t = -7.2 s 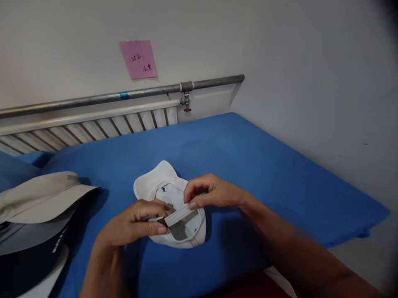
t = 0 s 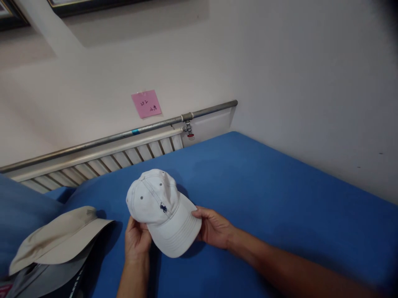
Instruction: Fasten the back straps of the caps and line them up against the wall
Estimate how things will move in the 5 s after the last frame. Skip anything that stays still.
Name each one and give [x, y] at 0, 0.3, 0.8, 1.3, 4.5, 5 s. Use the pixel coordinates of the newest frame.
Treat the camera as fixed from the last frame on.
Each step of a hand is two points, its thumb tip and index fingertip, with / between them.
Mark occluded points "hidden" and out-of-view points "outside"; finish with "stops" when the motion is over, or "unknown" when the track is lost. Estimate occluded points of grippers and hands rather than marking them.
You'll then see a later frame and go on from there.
white cap with dark logo: [162, 211] [162, 209] [161, 210] [162, 207] [245, 137] [244, 137]
right hand: [191, 214]/[186, 209] [189, 213]/[187, 212] [186, 218]/[183, 214] [187, 214]/[184, 212] [265, 140]/[262, 141] [267, 143]/[266, 144]

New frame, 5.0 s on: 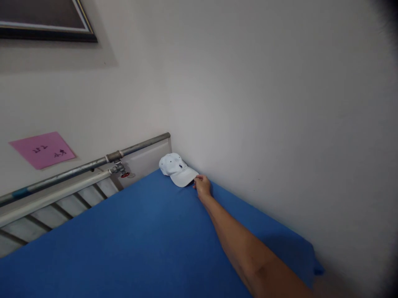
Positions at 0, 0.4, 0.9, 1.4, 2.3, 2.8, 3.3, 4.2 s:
right hand: [194, 174]/[195, 175] [169, 210]/[166, 211] outside outside outside outside unknown

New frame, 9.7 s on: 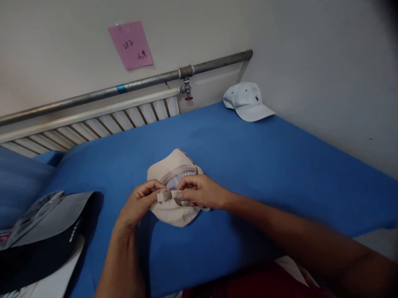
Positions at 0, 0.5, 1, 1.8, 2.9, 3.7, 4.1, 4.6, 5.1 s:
left hand: [166, 190]/[166, 192] [168, 192]/[167, 194] [169, 191]/[167, 195] [169, 191]/[168, 195] [158, 189]/[163, 199] [170, 202]/[164, 207] [169, 199]/[165, 204] [169, 202]/[171, 202] [169, 205]/[175, 195]
right hand: [176, 195]/[180, 196] [180, 197]/[181, 199] [181, 196]/[183, 199] [180, 198]/[182, 200] [173, 197]/[183, 202] [173, 201]/[181, 204] [173, 197]/[184, 202] [175, 200]/[168, 194] [173, 201]/[166, 198]

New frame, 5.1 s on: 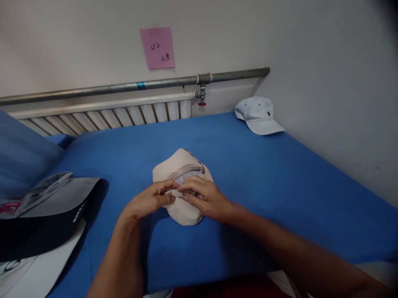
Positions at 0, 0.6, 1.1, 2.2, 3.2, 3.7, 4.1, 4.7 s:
left hand: [177, 200]/[184, 192] [176, 188]/[179, 178] [179, 190]/[181, 179] [181, 191]/[181, 180] [181, 191]/[178, 184] [180, 189]/[176, 183] [181, 190]/[177, 186] [177, 188]/[174, 185]
right hand: [183, 196]/[177, 193] [188, 192]/[175, 192] [183, 200]/[185, 197] [185, 193]/[186, 198] [184, 194]/[187, 193] [185, 193]/[185, 190] [184, 192]/[188, 194] [189, 195]/[189, 194]

